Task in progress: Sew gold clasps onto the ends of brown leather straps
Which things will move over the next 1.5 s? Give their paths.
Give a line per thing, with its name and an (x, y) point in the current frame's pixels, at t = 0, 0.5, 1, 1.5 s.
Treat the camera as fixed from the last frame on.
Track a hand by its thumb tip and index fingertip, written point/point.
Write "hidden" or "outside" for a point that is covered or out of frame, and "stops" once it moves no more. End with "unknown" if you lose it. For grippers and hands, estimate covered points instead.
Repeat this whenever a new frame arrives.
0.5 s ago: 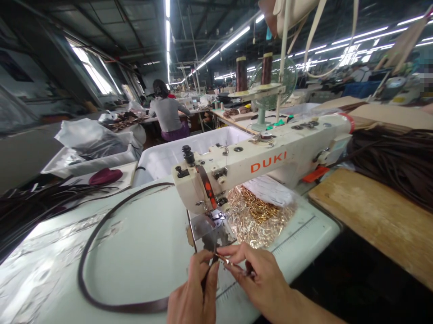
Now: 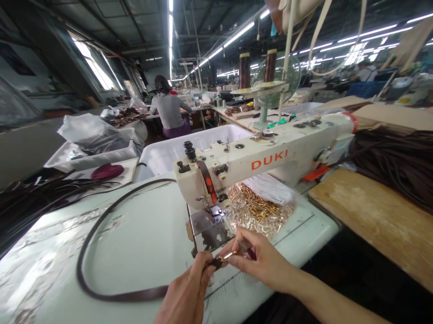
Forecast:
brown leather strap: (83, 252) (87, 245) (89, 243) (96, 234)
gold clasp: (227, 257) (227, 261) (231, 257) (237, 241)
left hand: (209, 268)/(215, 269) (213, 270)/(219, 251) (218, 266)/(223, 269) (211, 241)/(220, 230)
right hand: (228, 264)/(233, 255) (225, 269)/(224, 267) (226, 269)/(228, 272) (233, 245)/(239, 250)

